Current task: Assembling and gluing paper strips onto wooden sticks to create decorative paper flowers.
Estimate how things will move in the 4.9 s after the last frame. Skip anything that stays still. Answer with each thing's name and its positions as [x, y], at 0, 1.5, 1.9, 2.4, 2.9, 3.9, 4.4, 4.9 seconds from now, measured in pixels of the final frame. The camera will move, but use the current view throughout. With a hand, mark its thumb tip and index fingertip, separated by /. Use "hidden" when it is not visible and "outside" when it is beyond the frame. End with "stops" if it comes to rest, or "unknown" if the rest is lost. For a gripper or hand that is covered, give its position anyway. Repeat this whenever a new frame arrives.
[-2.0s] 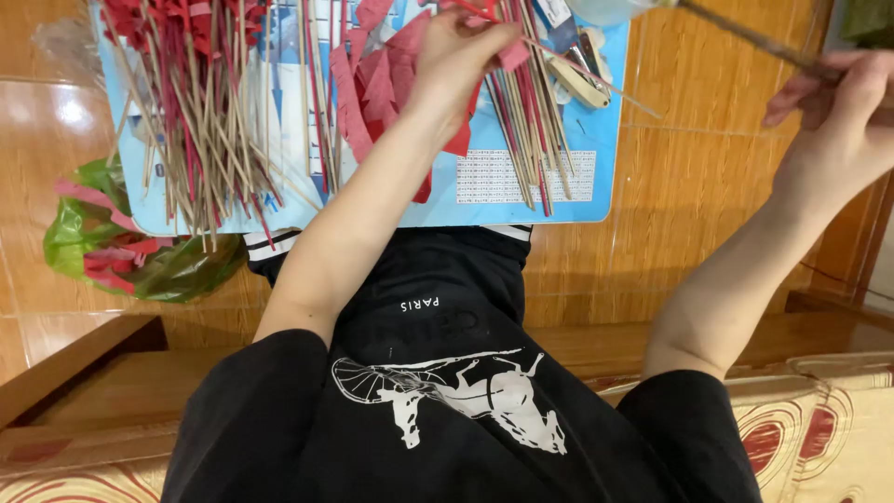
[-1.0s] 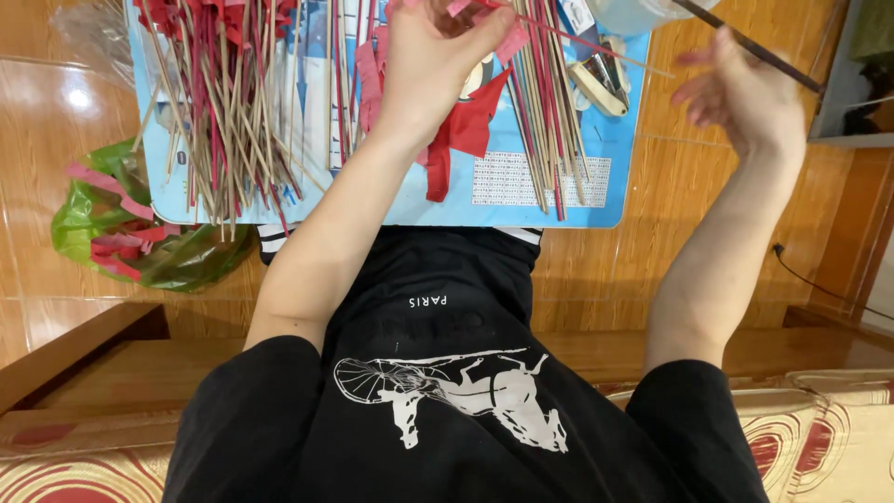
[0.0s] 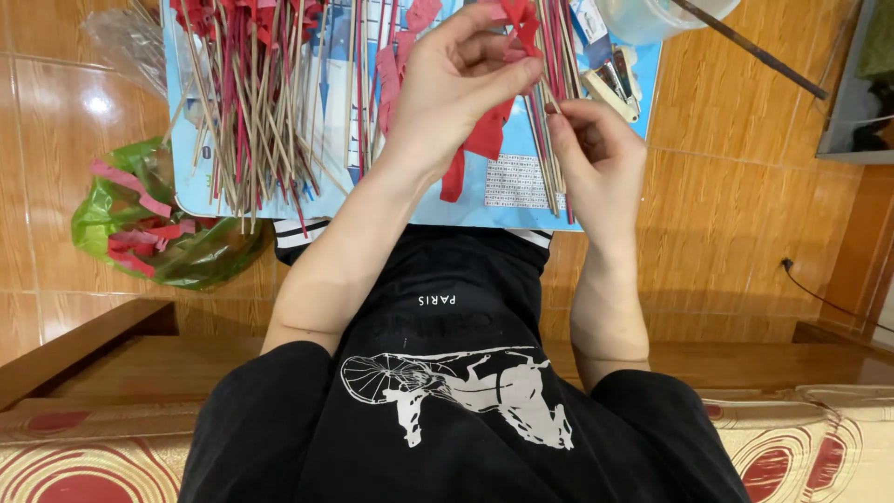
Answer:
thin stick wrapped with red paper: [536, 67] [532, 75] [493, 77] [375, 107] hidden hidden hidden hidden
pink fringed paper strip: hidden hidden hidden hidden hidden [384, 122] [391, 113] [516, 125]
thin red-dyed wooden stick: hidden hidden hidden hidden hidden hidden [577, 23] [573, 118]
pointed red paper piece: [487, 134] [487, 134] [487, 134] [487, 134] [502, 118] [505, 93] stops
left hand: [525, 71]/[514, 16] [526, 89]/[537, 85] [478, 108]/[479, 89] [360, 107]/[353, 88] [392, 76]/[370, 60] [399, 114]/[397, 95] [407, 149]/[415, 138] [516, 195]/[525, 181]
right hand: [555, 119]/[559, 110] [519, 145]/[519, 136] [469, 156]/[467, 147] [388, 151]/[403, 135] [530, 87]/[546, 78] [548, 6]/[548, 3] outside [548, 101]/[540, 116]

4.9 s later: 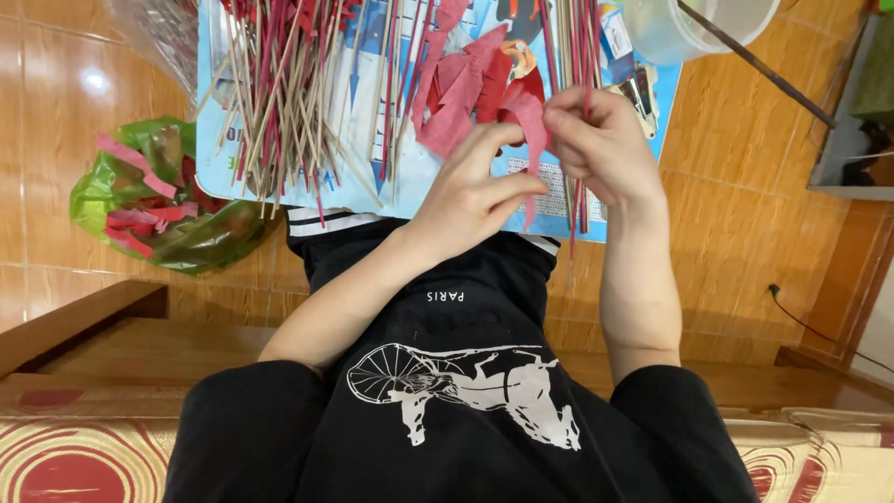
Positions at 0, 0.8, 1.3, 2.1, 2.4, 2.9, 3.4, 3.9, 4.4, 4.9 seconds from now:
pink fringed paper strip: [528, 129] [511, 128] [490, 130] [528, 129] [557, 80] [620, 86] [619, 114] [609, 90] [614, 82] [614, 84]
thin red-dyed wooden stick: [584, 126] [580, 149] [827, 9] [740, 40] [661, 121] [608, 151] [602, 157] [591, 149] stops
left hand: [524, 197]/[535, 184] [486, 98]/[500, 101] [488, 129]/[480, 105] [517, 125]/[523, 110] [548, 79]/[557, 65] [589, 88]/[608, 63] [592, 106]/[604, 84] [585, 80]/[595, 57] [585, 76]/[595, 50] [587, 74]/[603, 52]
right hand: [561, 107]/[551, 121] [535, 169]/[538, 152] outside [733, 38]/[722, 40] [669, 129]/[658, 124] [618, 167]/[609, 156] [606, 176]/[599, 165] [587, 167]/[601, 158] [583, 157]/[583, 151] [590, 150]/[582, 145]

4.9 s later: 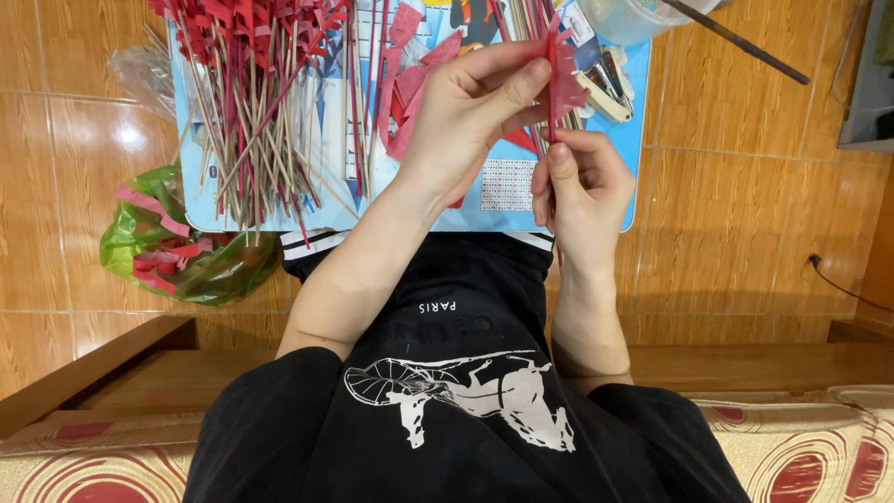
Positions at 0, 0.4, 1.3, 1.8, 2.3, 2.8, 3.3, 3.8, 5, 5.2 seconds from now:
long dark-handled glue brush: [729, 36] [729, 36] [729, 36] [729, 36] [729, 36] [729, 36] [729, 36] [729, 36] [801, 109] [817, 108]
pink fringed paper strip: [562, 78] [558, 76] [563, 79] [554, 82] [573, 79] [552, 75] [557, 84] [555, 68] [552, 54] [556, 55]
thin red-dyed wooden stick: [553, 137] [551, 138] [553, 126] [542, 129] [557, 124] [542, 125] [545, 125] [545, 116] [562, 92] [563, 93]
left hand: [531, 73]/[548, 49] [537, 63]/[553, 51] [534, 67]/[549, 55] [532, 67]/[546, 50] [535, 68]/[560, 51] [522, 39]/[532, 14] [530, 71]/[546, 50] [528, 67]/[536, 47] [535, 55]/[545, 55] [540, 53]/[547, 54]
right hand: [555, 145]/[548, 141] [561, 134]/[539, 129] [554, 132]/[543, 133] [552, 138]/[529, 146] [567, 136]/[540, 148] [540, 139]/[537, 145] [562, 139]/[529, 148] [553, 134]/[544, 135] [805, 85]/[784, 88] [832, 92]/[804, 89]

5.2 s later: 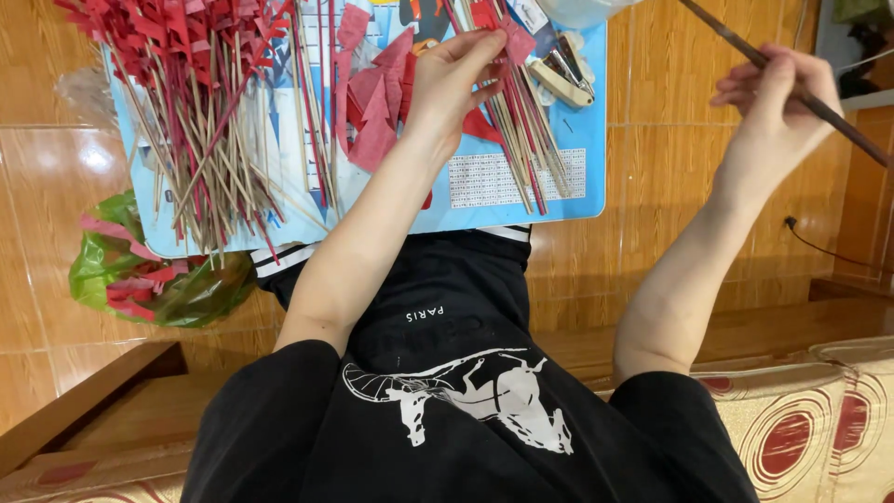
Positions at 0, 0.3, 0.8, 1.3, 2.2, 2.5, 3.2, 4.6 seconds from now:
long dark-handled glue brush: [775, 73] [763, 82] [716, 99] outside [672, 0] stops
pink fringed paper strip: [513, 38] [519, 17] [520, 12] [496, 6] [510, 13] [507, 16] [452, 16] hidden
thin red-dyed wooden stick: [524, 77] [540, 75] [546, 81] [524, 63] [536, 73] [526, 77] [481, 98] hidden
pointed red paper piece: [481, 126] [481, 126] [481, 126] [481, 126] [481, 126] [481, 126] [481, 126] [456, 102]
left hand: [496, 37]/[504, 37] [502, 18]/[508, 20] [496, 15]/[506, 16] [472, 10]/outside [493, 22]/[509, 2] [497, 23]/[511, 7] [466, 59]/[480, 41] [326, 117]/[306, 127]
right hand: [790, 54]/[763, 53] [799, 75]/[764, 81] [735, 83]/[711, 94] outside [550, 97]/[531, 103] [536, 105]/[537, 98] [487, 133]/[496, 112] [458, 66]/[460, 58]

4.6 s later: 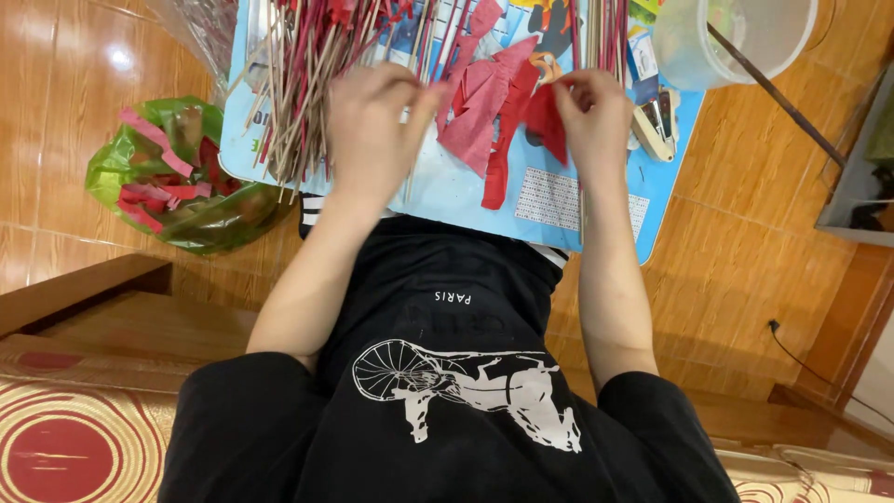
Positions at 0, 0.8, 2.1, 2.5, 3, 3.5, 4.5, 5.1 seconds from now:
red-pink fringed paper strip: [482, 105] [547, 100] [511, 123] [506, 127] [503, 125] [498, 125] [509, 165] [531, 150]
plain wooden stick: hidden hidden hidden hidden hidden [594, 68] [815, 77] [820, 127]
pointed red paper piece: [546, 120] [538, 66] [553, 67] stops
left hand: [443, 96]/[419, 98] [529, 153]/[527, 118] [523, 123]/[528, 118] [519, 126]/[525, 117] [516, 124]/[521, 117] [506, 114]/[515, 119] [524, 144]/[534, 140] [557, 119]/[561, 108]
right hand: [559, 88]/[563, 81] [573, 95]/[552, 98] [594, 82]/[604, 80] [586, 81]/[597, 77] [596, 81]/[599, 76] [594, 86]/[600, 83] [827, 61]/[804, 57] [823, 125]/[817, 112]

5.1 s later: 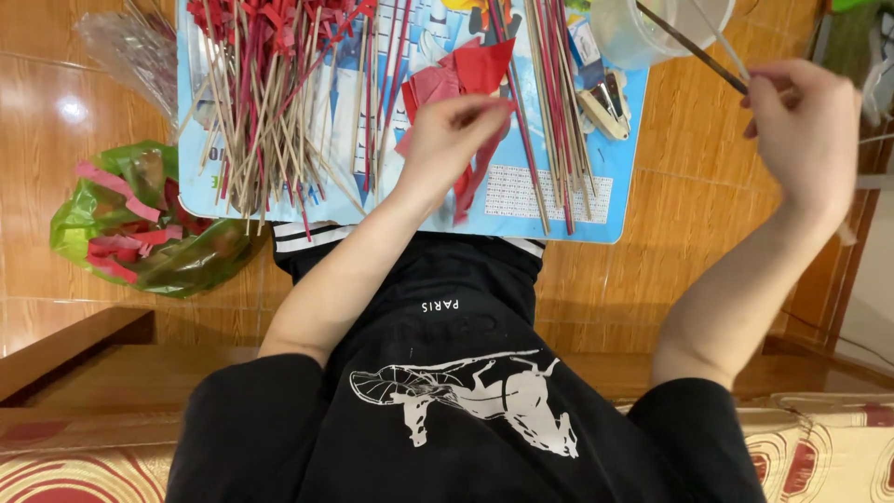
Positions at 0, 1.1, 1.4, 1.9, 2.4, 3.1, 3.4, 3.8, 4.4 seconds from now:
red-pink fringed paper strip: [482, 147] [577, 53] [584, 68] [628, 92] [609, 88] [618, 96] [593, 102] [565, 90] [575, 76]
plain wooden stick: [754, 84] [609, 148] [604, 144] [618, 162] [614, 162] [587, 165] [561, 167] [533, 173] [548, 162]
left hand: [501, 113]/[505, 101] [599, 29]/[605, 24] [605, 41]/[620, 21] [615, 86]/[632, 70] [607, 93]/[608, 31] [595, 65]/[591, 51] [587, 58]/[586, 28] [558, 34]/[563, 17] [559, 71]/[564, 38]
right hand: [757, 81]/[749, 70] [611, 180]/[610, 167] [603, 183]/[604, 173] [605, 190]/[608, 182] [603, 187]/[612, 179] [585, 189]/[592, 174] [550, 198]/[550, 181] [524, 193]/[522, 182] [544, 193]/[531, 185]

